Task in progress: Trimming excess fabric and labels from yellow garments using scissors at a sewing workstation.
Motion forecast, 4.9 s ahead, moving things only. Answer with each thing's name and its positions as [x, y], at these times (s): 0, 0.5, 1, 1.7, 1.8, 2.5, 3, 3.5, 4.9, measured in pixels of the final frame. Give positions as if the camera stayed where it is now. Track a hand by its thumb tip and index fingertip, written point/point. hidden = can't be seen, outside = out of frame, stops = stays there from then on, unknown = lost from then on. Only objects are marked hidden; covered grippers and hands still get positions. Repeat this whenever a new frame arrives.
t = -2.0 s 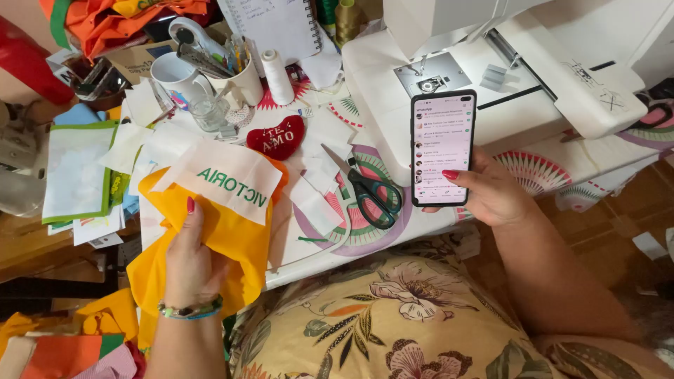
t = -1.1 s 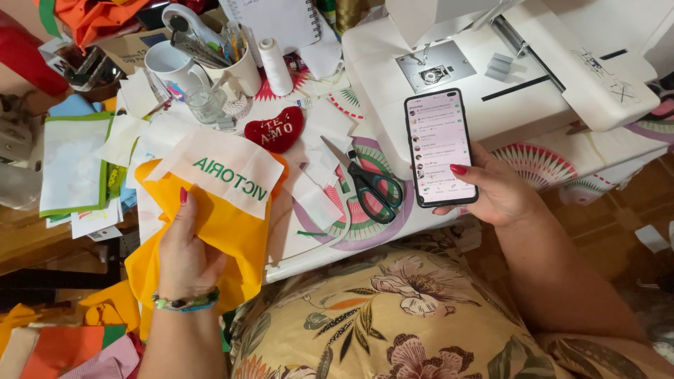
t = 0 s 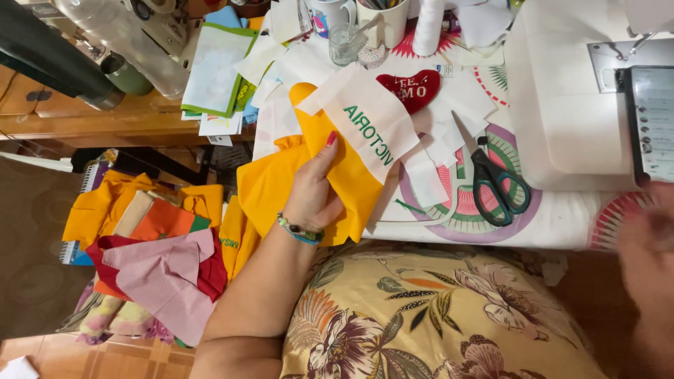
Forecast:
yellow garment embroidered VICTORIA: [321, 174] [316, 181] [316, 184] [316, 193] [318, 192] [334, 193] [333, 194] [336, 191] [336, 201]
black-handled scissors: [484, 168] [501, 184] [453, 181] [422, 183] [422, 182] [426, 177] [428, 176] [426, 177] [443, 175]
large white backing piece: [363, 102] [355, 113] [350, 115] [345, 114] [349, 115] [362, 114] [367, 113] [373, 116] [393, 134]
left hand: [334, 140]/[360, 124] [320, 146]/[334, 128] [318, 160]/[339, 142] [309, 152]/[339, 149] [309, 153]/[343, 141] [324, 155]/[357, 147] [326, 153]/[359, 148] [337, 142]/[352, 137] [336, 144]/[366, 139]
right hand: [638, 217]/[654, 185] [523, 218]/[520, 181] [467, 210]/[464, 167] [439, 204]/[431, 167] [439, 202]/[431, 168] [441, 196]/[435, 166] [443, 192]/[437, 166] [435, 186]/[445, 167] [460, 183]/[442, 160]

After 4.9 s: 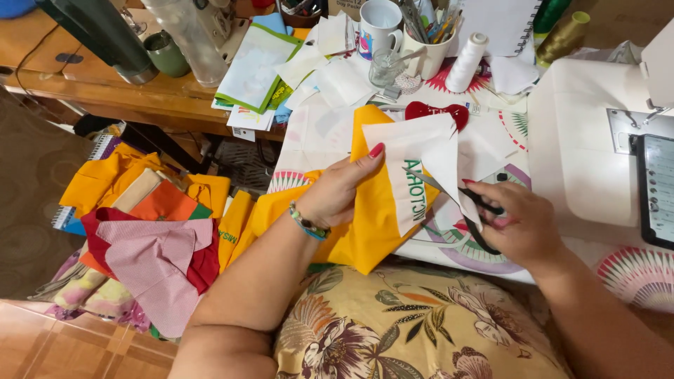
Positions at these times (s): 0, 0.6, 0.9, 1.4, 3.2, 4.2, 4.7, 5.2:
yellow garment embroidered VICTORIA: [369, 205] [371, 212] [369, 213] [374, 213] hidden hidden hidden [398, 201]
black-handled scissors: [465, 200] [478, 193] [485, 189] [492, 202] hidden hidden hidden [490, 185]
large white backing piece: [434, 153] [462, 178] [465, 176] [464, 187] [222, 188] hidden hidden hidden
left hand: [380, 152]/[406, 153] [404, 150]/[430, 167] [405, 149]/[432, 168] [407, 141]/[428, 146] [203, 203]/[204, 200] [255, 284]/[258, 281] [273, 292]/[276, 287] [266, 275]/[274, 272]
right hand: [480, 210]/[468, 186] [515, 214]/[486, 185] [516, 209]/[489, 189] [491, 206]/[488, 196] unknown

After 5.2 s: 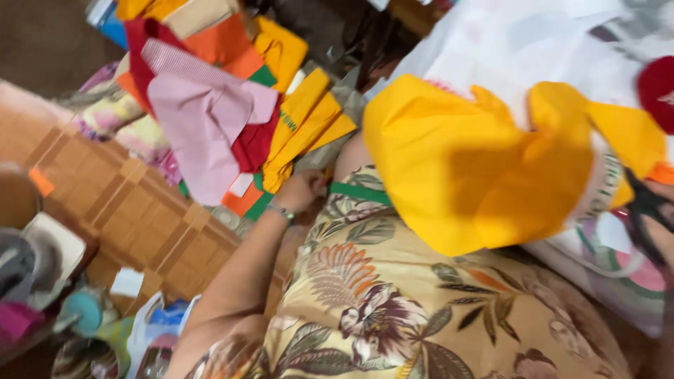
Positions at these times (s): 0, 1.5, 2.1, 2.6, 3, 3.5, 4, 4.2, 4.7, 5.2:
yellow garment embroidered VICTORIA: [500, 163] outside outside outside [634, 145] [665, 138] [590, 123] [598, 122] [590, 114] [578, 111]
black-handled scissors: [642, 198] outside outside outside outside outside outside outside [631, 235] [630, 238]
left hand: [317, 184]/[325, 183] outside [645, 177]/[588, 189] [588, 260]/[599, 261] [539, 207]/[569, 171] [611, 188]/[605, 130] [630, 188]/[629, 157] [635, 164]/[628, 123] [635, 164]/[623, 122] [631, 162]/[618, 126]
right hand: [637, 217]/[651, 186] outside outside outside outside outside outside outside [628, 266]/[673, 235] [630, 269]/[672, 234]

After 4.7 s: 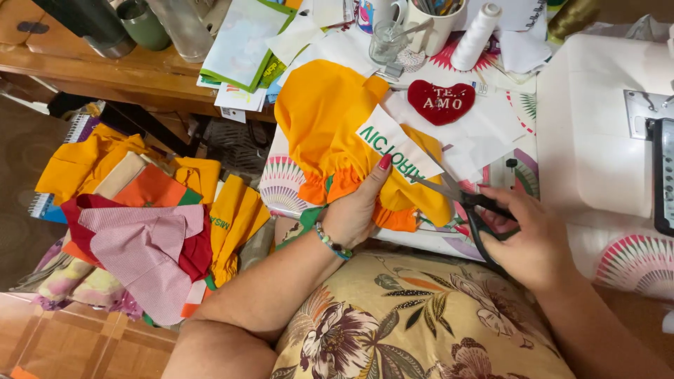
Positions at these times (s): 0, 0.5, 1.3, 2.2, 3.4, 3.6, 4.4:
yellow garment embroidered VICTORIA: [353, 142] [348, 142] [350, 143] [359, 144] [360, 149] [360, 149] [367, 149]
black-handled scissors: [465, 203] [460, 206] [457, 202] [456, 197] [454, 186] [453, 185] [457, 189]
left hand: [385, 161]/[385, 137] [386, 160]/[389, 140] [387, 166]/[394, 146] [394, 174]/[401, 152] [413, 188]/[420, 169] [415, 189]/[426, 175] [400, 173]/[405, 151]
right hand: [479, 226]/[486, 191] [478, 229]/[476, 191] [475, 223]/[477, 196] [474, 220]/[474, 190] [471, 213]/[477, 184] [471, 211]/[475, 183] [462, 211]/[467, 180]

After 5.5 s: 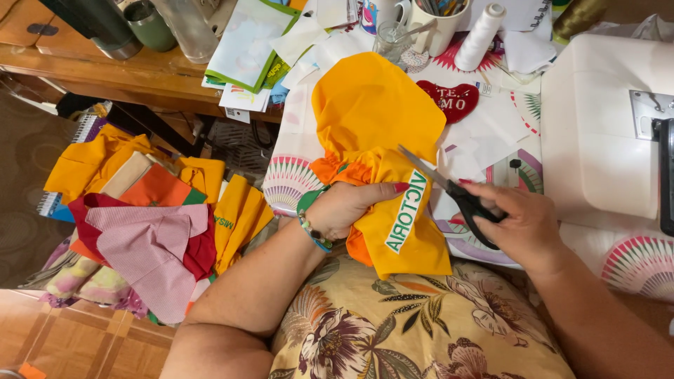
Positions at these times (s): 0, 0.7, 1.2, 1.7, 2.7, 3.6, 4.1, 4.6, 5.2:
yellow garment embroidered VICTORIA: [384, 158] [373, 146] [358, 138] [358, 138] [358, 138] [359, 166] hidden hidden [320, 170]
black-handled scissors: [455, 191] [451, 147] [538, 159] [546, 191] [551, 130] [409, 201] hidden hidden hidden
bunch of white backing scraps: [459, 163] [459, 163] [467, 166] [464, 170] [484, 149] [321, 109] hidden hidden hidden
left hand: [401, 188]/[409, 176] [382, 168]/[360, 148] [440, 170]/[435, 152] [410, 200]/[435, 169] [459, 164]/[468, 146] [302, 15]/[313, 67] [254, 291]/[255, 303] [263, 308]/[266, 314] [270, 302]/[273, 300]
right hand: [473, 215]/[469, 184] [457, 174]/[456, 140] [514, 183]/[532, 166] [523, 221]/[547, 191] [511, 156]/[527, 127] [412, 219]/[405, 183] unknown

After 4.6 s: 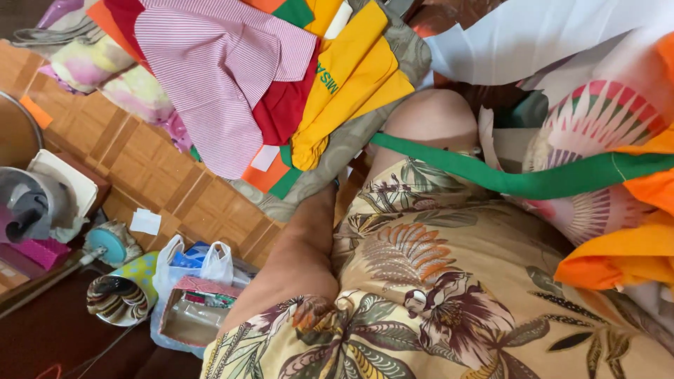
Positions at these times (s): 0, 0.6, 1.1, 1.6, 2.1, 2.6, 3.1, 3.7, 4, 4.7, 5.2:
left hand: [341, 199]/[338, 202] [352, 198]/[352, 193] [642, 309]/[608, 285] outside unknown

